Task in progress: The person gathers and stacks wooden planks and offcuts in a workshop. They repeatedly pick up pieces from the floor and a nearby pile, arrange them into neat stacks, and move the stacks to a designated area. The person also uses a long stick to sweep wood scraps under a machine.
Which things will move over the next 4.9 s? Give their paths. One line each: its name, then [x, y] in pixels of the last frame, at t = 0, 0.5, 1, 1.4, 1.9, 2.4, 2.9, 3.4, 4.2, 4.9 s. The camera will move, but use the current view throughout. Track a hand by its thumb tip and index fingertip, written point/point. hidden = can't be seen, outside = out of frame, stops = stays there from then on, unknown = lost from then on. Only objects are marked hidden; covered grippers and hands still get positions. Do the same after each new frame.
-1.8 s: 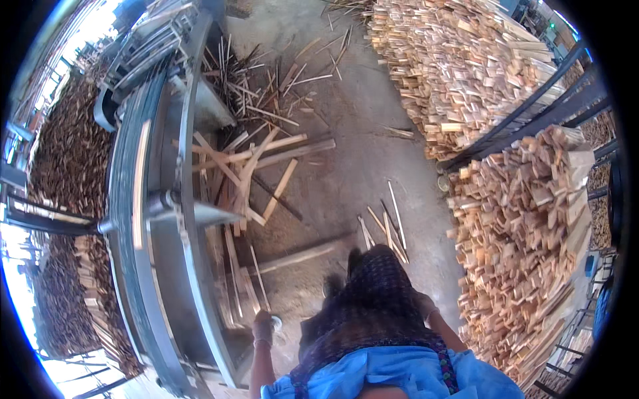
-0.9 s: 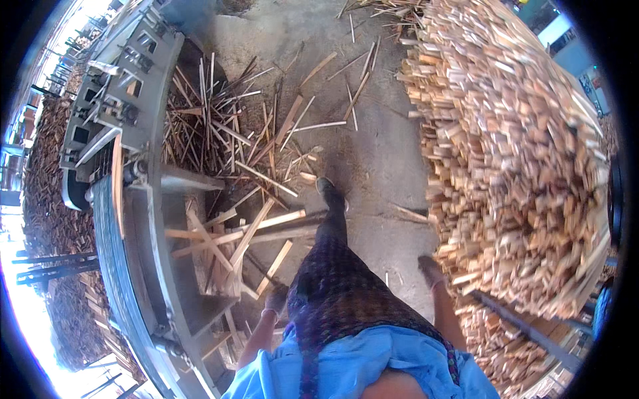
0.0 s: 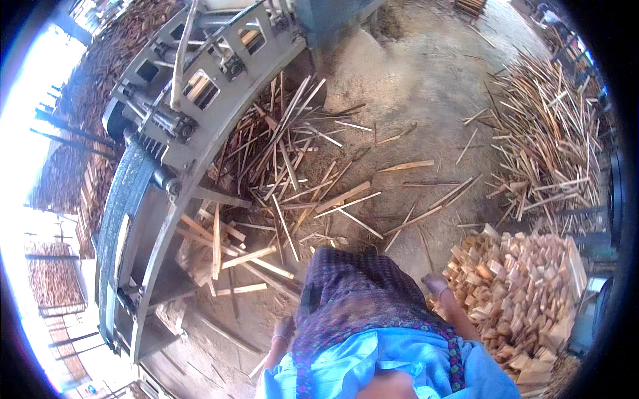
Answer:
long wooden-handled rake: [183, 50] [183, 50] [183, 50] [183, 50] [222, 18] [254, 42] [365, 68] [386, 166] [281, 129] [304, 118]
left hand: [293, 317]/[291, 319] [302, 288]/[304, 288] [239, 218]/[235, 214] [196, 93]/[171, 87] [246, 50]/[232, 47] [305, 112]/[284, 105] [388, 257]/[385, 258] [425, 320]/[421, 320] [298, 135]/[297, 142] [350, 121]/[352, 127]
right hand: [423, 283]/[423, 282] [415, 224]/[415, 225] [389, 188]/[390, 190] [395, 153]/[397, 153] [383, 133]/[386, 135] [274, 41]/[263, 58] [359, 95]/[341, 115] [375, 163]/[378, 175] [267, 135]/[269, 136] [288, 125]/[292, 126]

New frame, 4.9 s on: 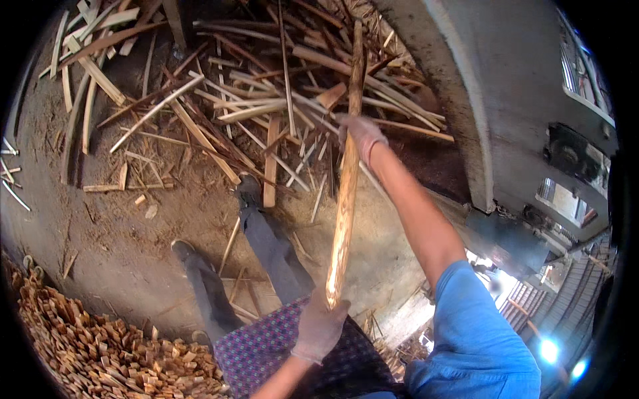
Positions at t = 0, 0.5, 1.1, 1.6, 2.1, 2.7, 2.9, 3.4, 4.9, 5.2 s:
long wooden-handled rake: [351, 155] [296, 237] [284, 240] [321, 172] [290, 235] [222, 303] [215, 291] [259, 329] [438, 349] hidden
heap of thin wood scraps: [315, 85] [272, 157] [275, 161] [258, 155] [258, 155] [222, 195] [227, 185] [239, 175] stops
left hand: [344, 301]/[331, 293] outside/[258, 389] [219, 382]/[213, 375] [292, 291]/[279, 285] [270, 373]/[259, 366] outside [180, 394]/[175, 385] [155, 395]/[147, 385] [145, 366]/[136, 351] unknown
right hand: [341, 119]/[337, 123] [275, 240]/[279, 249] [254, 262]/[256, 271] [322, 127]/[317, 137] [283, 212]/[282, 214] [204, 314]/[205, 316] [205, 295]/[208, 296] [206, 348]/[202, 343] outside unknown

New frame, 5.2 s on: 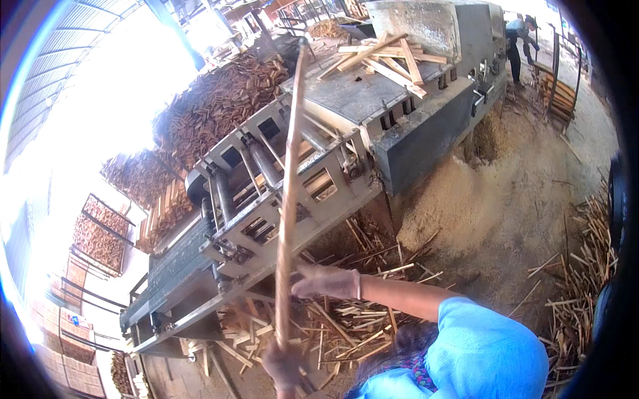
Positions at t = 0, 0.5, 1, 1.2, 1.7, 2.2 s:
long wooden-handled rake: [290, 190] [265, 156] [240, 183] [240, 183] hidden hidden
left hand: [296, 343]/[288, 341] [227, 248]/[221, 247] [303, 327]/[299, 313] [316, 362]/[313, 353] [305, 361]/[308, 360] [310, 354]/[313, 353]
right hand: [296, 294]/[284, 262] [479, 333]/[479, 333] [431, 384]/[435, 378] [413, 396]/[415, 398] [403, 398]/[408, 398] [400, 388]/[400, 385]

